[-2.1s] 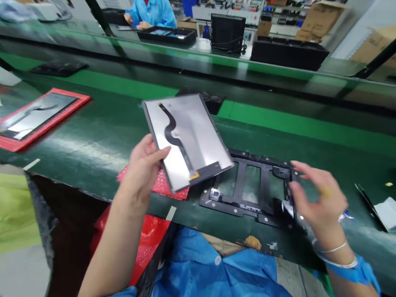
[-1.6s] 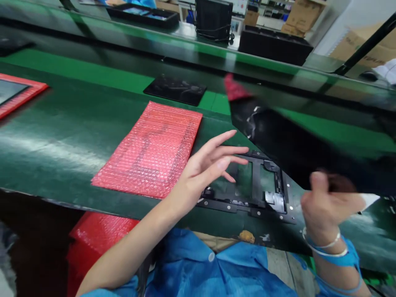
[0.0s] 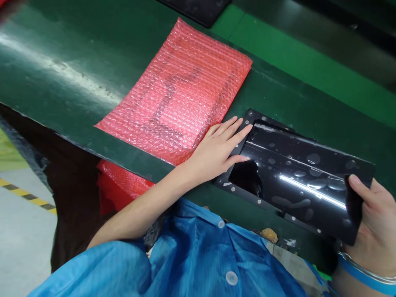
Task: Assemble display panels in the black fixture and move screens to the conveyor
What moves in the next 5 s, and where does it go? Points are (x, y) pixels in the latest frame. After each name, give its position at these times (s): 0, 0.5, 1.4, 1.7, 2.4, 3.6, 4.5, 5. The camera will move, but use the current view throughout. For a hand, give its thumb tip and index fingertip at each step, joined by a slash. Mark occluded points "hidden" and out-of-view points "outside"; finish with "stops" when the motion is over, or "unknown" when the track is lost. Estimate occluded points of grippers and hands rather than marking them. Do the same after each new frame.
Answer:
display panel with ribbon cable: (303, 180) (301, 180) (303, 177) (305, 174) (307, 174) (391, 173) (386, 127) outside
left hand: (251, 160)/(251, 128) (249, 160)/(254, 132) (248, 163)/(258, 141) (247, 160)/(260, 142) (314, 225)/(324, 207) unknown
right hand: (341, 176)/(344, 173) (340, 176)/(346, 173) (346, 169)/(342, 175) (361, 160)/(362, 176) (336, 151)/(351, 165) outside/(351, 169) (392, 158)/(352, 166) outside/(371, 141)

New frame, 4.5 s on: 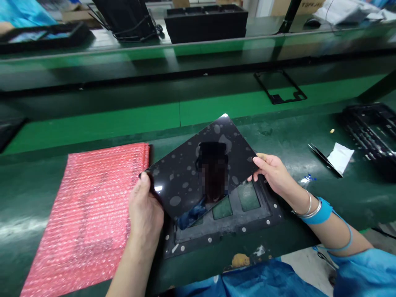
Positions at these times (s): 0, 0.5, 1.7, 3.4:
display panel with ribbon cable: (202, 171) (192, 152) (162, 123) (162, 123)
thin black plastic bezel: (280, 86) (280, 86) (236, 111) (219, 210)
left hand: (149, 170)/(155, 172) (182, 183)/(180, 180) (128, 188)/(140, 182) unknown
right hand: (251, 158)/(251, 168) (249, 141)/(250, 142) (251, 135)/(248, 120) (317, 138)/(286, 144)

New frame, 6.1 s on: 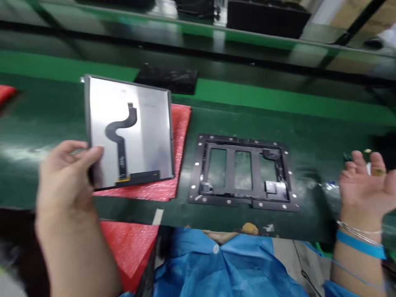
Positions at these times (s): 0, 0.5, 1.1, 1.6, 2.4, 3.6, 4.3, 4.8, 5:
display panel with ribbon cable: (130, 132) (212, 165) (271, 159) (260, 175) (249, 174) (239, 169) (244, 169) (253, 161) (253, 160)
left hand: (106, 143)/(88, 142) (200, 169)/(192, 146) (189, 159)/(190, 145) (211, 178)/(202, 147) (212, 180)/(213, 159) (264, 208)/(267, 184) (258, 173)/(258, 154) (253, 143)/(252, 137) (223, 133)/(220, 119)
right hand: (392, 169)/(369, 158) (234, 205)/(213, 196) (305, 158)/(307, 155) (283, 164)/(286, 159) (279, 164)/(285, 160) (281, 142)/(293, 151) (283, 139)/(289, 151) (294, 132)/(290, 150) (299, 135)/(298, 155)

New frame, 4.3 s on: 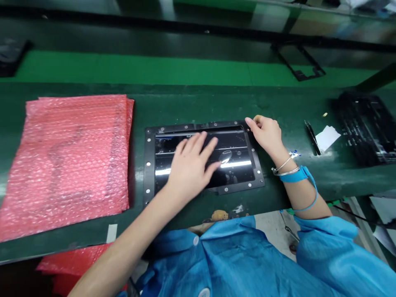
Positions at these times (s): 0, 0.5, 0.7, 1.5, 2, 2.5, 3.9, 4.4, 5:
display panel with ribbon cable: (204, 161) (202, 147) (200, 150) (180, 133) (179, 92) (84, 15) hidden hidden hidden
thin black plastic bezel: (298, 61) (298, 61) (298, 61) (298, 61) (298, 61) (298, 61) (225, 60) (200, 163) (195, 167)
red bubble wrap sheet: (71, 161) (71, 161) (71, 161) (71, 161) (71, 161) (71, 161) (71, 161) (42, 175) (30, 238)
left hand: (220, 162)/(219, 141) (202, 132)/(200, 125) (159, 127)/(151, 109) (110, 123)/(117, 136) (171, 142)/(166, 147) (116, 122)/(126, 118) (204, 191)/(223, 172) (72, 160)/(73, 165) unknown
right hand: (245, 119)/(253, 131) (247, 112)/(250, 131) (250, 114)/(257, 135) (231, 132)/(231, 138) (246, 119)/(247, 125) (217, 87)/(229, 90) (242, 95)/(238, 80) (248, 181)/(232, 176) (246, 183)/(224, 179)

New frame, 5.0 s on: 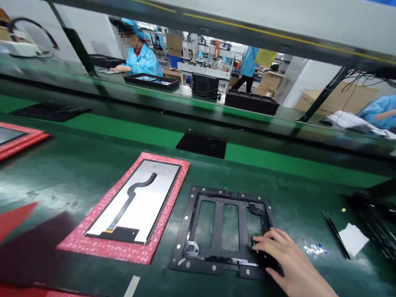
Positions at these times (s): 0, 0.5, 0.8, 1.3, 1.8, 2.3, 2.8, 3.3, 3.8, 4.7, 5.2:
display panel with ribbon cable: (137, 200) (137, 200) (137, 200) (152, 198) (127, 204) (197, 229) (273, 188) (257, 230) (244, 233) (243, 229) (231, 229)
red bubble wrap sheet: (102, 259) outside outside stops
right hand: (274, 266)/(252, 254) (261, 269)/(249, 249) (260, 262)/(253, 244) (265, 248)/(262, 231) (270, 246)/(265, 244) (221, 267)/(197, 260) (302, 208)/(298, 204) (271, 216)/(274, 213) (267, 218)/(272, 216) (262, 216)/(271, 212) (275, 200)/(287, 213)

